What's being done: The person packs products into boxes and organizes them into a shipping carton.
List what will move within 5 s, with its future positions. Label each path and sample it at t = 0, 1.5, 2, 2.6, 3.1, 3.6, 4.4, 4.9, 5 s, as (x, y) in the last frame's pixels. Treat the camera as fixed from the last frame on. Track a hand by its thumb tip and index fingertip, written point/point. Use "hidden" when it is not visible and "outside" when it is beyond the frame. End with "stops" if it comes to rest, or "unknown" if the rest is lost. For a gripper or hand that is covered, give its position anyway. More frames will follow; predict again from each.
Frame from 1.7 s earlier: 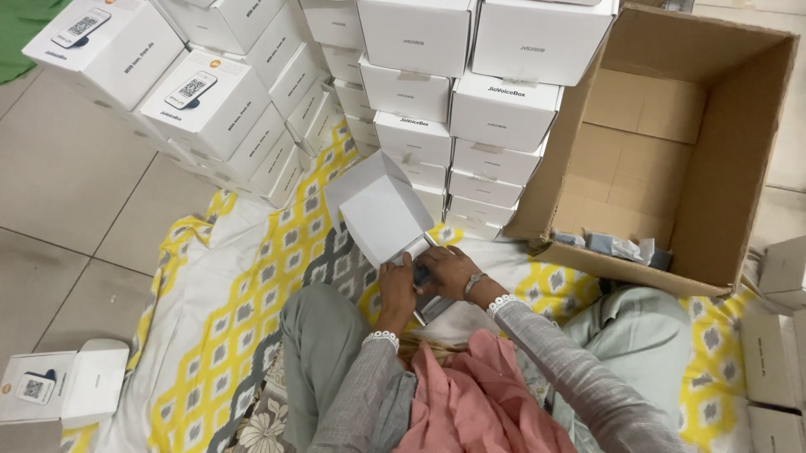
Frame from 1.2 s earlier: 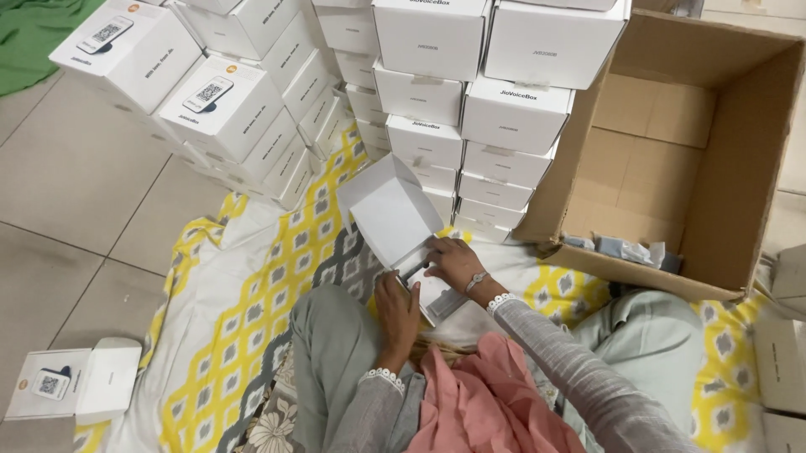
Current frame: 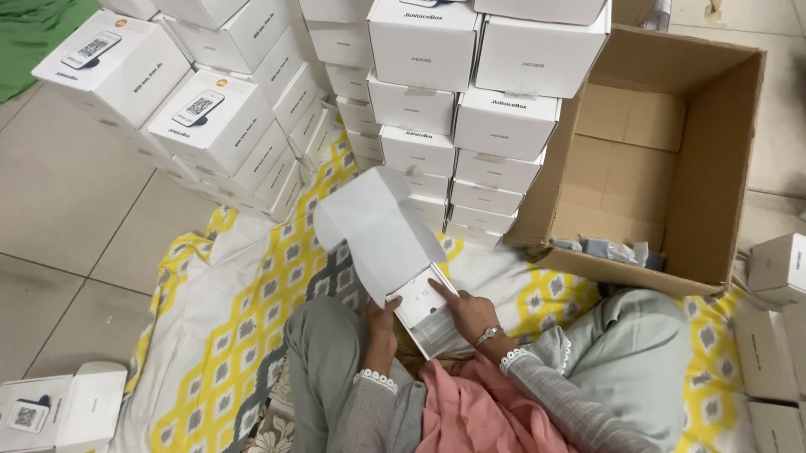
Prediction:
white JioVoiceBox product box: (419, 302) (442, 289) (442, 290) (442, 306) (443, 276) (448, 278) (442, 261) (425, 272) (400, 260)
left hand: (402, 298)/(393, 286) (385, 257)/(401, 258) (402, 253)/(406, 259) (421, 303)/(411, 300) (427, 265)/(421, 268) (428, 247)/(420, 255) (417, 272)/(408, 238) (392, 259)/(403, 266) (368, 261)/(358, 275)
right hand: (447, 307)/(434, 277) (494, 300)/(490, 299) (488, 298)/(483, 283) (479, 292)/(482, 278) (476, 268)/(477, 266) (474, 244)/(474, 253) (461, 262)/(474, 231) (445, 287)/(451, 243) (421, 283)/(424, 239)

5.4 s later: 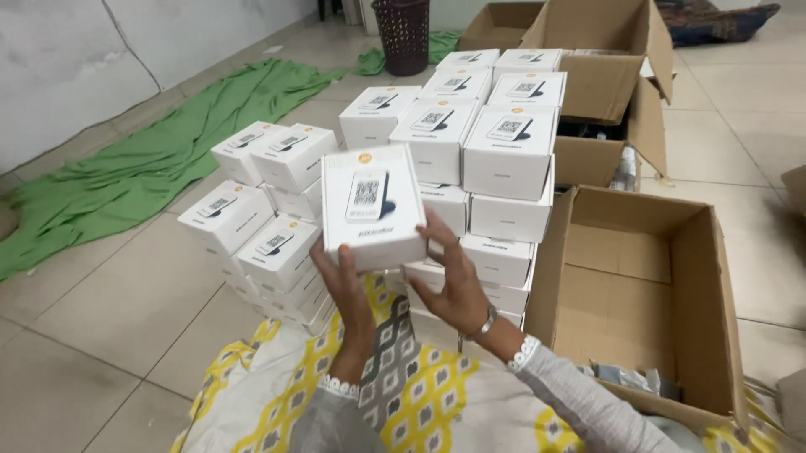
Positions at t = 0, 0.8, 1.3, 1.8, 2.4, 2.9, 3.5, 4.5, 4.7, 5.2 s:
white JioVoiceBox product box: (371, 206) (504, 97) (517, 105) stops
white JioVoiceBox product box: (281, 253) (281, 253) (281, 253) (285, 242) (332, 285) (437, 387) (484, 387) (452, 395) (451, 393) (450, 404)
left hand: (342, 247)/(328, 232) (486, 142)/(452, 110) (331, 237)/(315, 217) (272, 246)/(240, 246) (314, 292)/(307, 305) (418, 386)/(415, 398) (460, 376)/(451, 380) (422, 385)/(432, 392) stops
right hand: (406, 280)/(414, 228) (538, 150)/(548, 87) (367, 260)/(350, 233) (306, 255)/(321, 267) (347, 289)/(351, 295) (446, 429)/(476, 369) (495, 425)/(478, 379) (468, 430)/(439, 384) (468, 423)/(439, 381) (464, 452)/(435, 392)

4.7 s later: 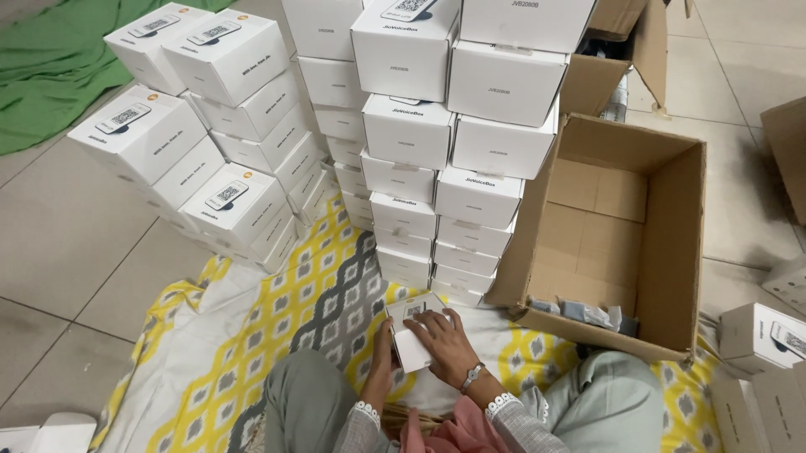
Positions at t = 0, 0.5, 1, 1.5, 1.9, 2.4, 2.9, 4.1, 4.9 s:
white JioVoiceBox product box: (419, 330) (417, 340) (424, 327) (428, 329) (427, 335) (426, 328) (429, 326) (416, 325) (388, 320)
left hand: (388, 319)/(398, 323) (388, 322)/(401, 324) (390, 338)/(397, 329) (411, 356)/(402, 328) (420, 342)/(411, 331) (416, 352)/(399, 341) (416, 359)/(399, 343) (363, 311)/(355, 289) (358, 298)/(346, 281)
right hand: (435, 358)/(408, 321) (430, 386)/(404, 331) (422, 315)/(425, 298) (423, 298)/(428, 278) (440, 318)/(411, 308) (407, 287)/(393, 278) (437, 359)/(431, 340) (433, 346)/(410, 304) (416, 341)/(407, 340)

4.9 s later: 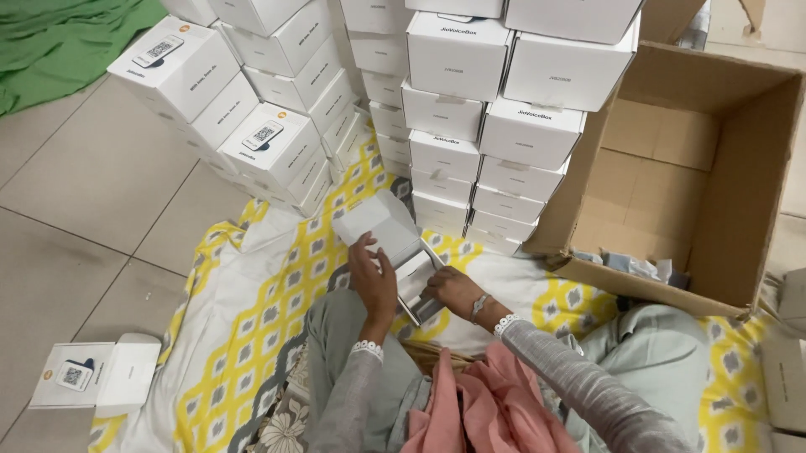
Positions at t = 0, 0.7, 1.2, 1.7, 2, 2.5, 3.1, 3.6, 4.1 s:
open brown shipping carton: (680, 180) (680, 180) (665, 181) (646, 178) (645, 178) (668, 181) stops
plastic-wrapped power adapter: hidden hidden hidden hidden (555, 275) (610, 264) (420, 299) (447, 299) (419, 297)
coiled black cable: hidden hidden hidden (613, 278) (614, 270) (648, 246) (453, 292) (424, 267) (424, 267)
left hand: (379, 251)/(367, 233) (623, 256)/(630, 244) (585, 293)/(574, 277) (592, 292)/(579, 283) (576, 294)/(568, 267) (615, 244)/(615, 248) (410, 285)/(404, 286) (455, 293)/(448, 278) (424, 301)/(410, 291)
right hand: (438, 296)/(428, 295) (619, 288)/(639, 279) (606, 298)/(615, 283) (620, 286)/(626, 275) (623, 280)/(629, 269) (649, 258)/(649, 252) (429, 307)/(434, 293) (456, 312)/(467, 314) (439, 307)/(438, 302)

